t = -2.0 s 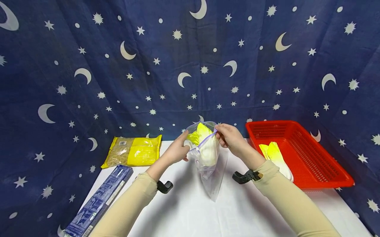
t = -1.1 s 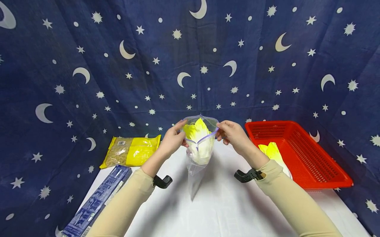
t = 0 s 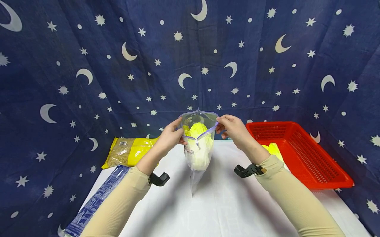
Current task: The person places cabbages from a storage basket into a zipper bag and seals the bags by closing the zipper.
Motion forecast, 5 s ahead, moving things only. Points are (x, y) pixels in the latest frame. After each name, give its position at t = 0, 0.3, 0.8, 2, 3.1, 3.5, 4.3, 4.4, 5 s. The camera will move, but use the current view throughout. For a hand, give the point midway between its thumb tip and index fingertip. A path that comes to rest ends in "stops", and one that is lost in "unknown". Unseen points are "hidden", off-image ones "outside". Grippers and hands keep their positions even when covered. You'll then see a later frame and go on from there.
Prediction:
clear zipper bag with purple seal: (199, 148) (198, 148) (182, 152) (196, 162) (197, 165) stops
yellow and white baby cabbage: (199, 145) (197, 156) (176, 160) hidden hidden hidden hidden hidden hidden
left hand: (184, 124) (182, 122) (183, 125) (203, 145) (208, 148) stops
right hand: (218, 122) (217, 123) (214, 142) (233, 154) (280, 142) (285, 151) (285, 164) stops

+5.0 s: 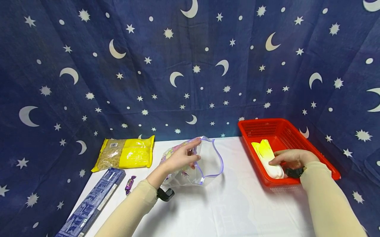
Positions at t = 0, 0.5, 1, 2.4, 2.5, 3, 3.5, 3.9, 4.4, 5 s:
yellow and white baby cabbage: (268, 159) (268, 158) (278, 139) (226, 160) (225, 160) (224, 167) (225, 166) (222, 161) (217, 162) (215, 160)
left hand: (202, 150) (202, 150) (202, 149) (202, 145) (202, 145) (202, 147) (204, 149) (208, 154) (210, 157) (212, 161)
right hand: (275, 161) (273, 162) (283, 141) (230, 157) (228, 159) (226, 167) (227, 164) (225, 159) (217, 158) (216, 157)

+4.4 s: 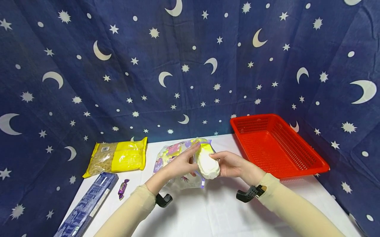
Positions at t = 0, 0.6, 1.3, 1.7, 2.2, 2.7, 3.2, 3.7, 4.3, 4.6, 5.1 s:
yellow and white baby cabbage: (207, 161) (206, 159) (205, 160) (204, 159) (204, 159) (202, 158) (199, 160) (197, 162) (196, 164) (193, 166) (187, 168)
left hand: (202, 156) (203, 160) (205, 159) (205, 160) (203, 157) (203, 156) (196, 152) (195, 155) (192, 155) (186, 155) (175, 152)
right hand: (209, 157) (208, 156) (204, 159) (204, 156) (205, 162) (205, 162) (212, 153) (211, 144) (209, 150) (209, 151) (207, 159)

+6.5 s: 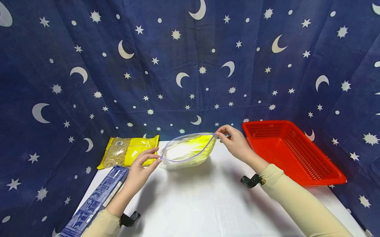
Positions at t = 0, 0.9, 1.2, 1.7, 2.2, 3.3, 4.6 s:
clear zipper bag with purple seal: (188, 152) (202, 146) (208, 147) (210, 144) (209, 148) (204, 147) (206, 146)
yellow and white baby cabbage: hidden (200, 160) (206, 164) (208, 162) (208, 167) hidden hidden
yellow and white baby cabbage: (188, 149) (205, 140) (211, 141) (212, 142) (210, 148) (205, 148) (208, 150)
left hand: (162, 161) (170, 135) (173, 132) (176, 127) (177, 130) stops
right hand: (218, 134) (235, 121) (242, 119) (247, 118) (242, 123) (242, 123) (226, 115)

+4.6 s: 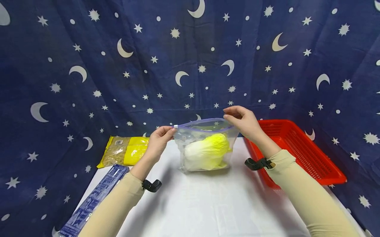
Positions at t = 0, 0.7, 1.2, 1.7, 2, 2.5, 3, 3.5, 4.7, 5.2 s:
right hand: (225, 114) (181, 127) (180, 129) (184, 129) (186, 129) (187, 130) (189, 130) (191, 130) (195, 130) (198, 131)

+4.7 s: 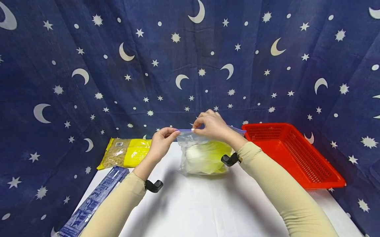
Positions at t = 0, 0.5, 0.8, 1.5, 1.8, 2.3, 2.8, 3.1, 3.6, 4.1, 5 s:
right hand: (195, 132) (197, 133) (199, 133) (202, 133) (205, 132) (210, 132) (216, 132) (221, 132) (226, 132) (231, 133) (240, 135)

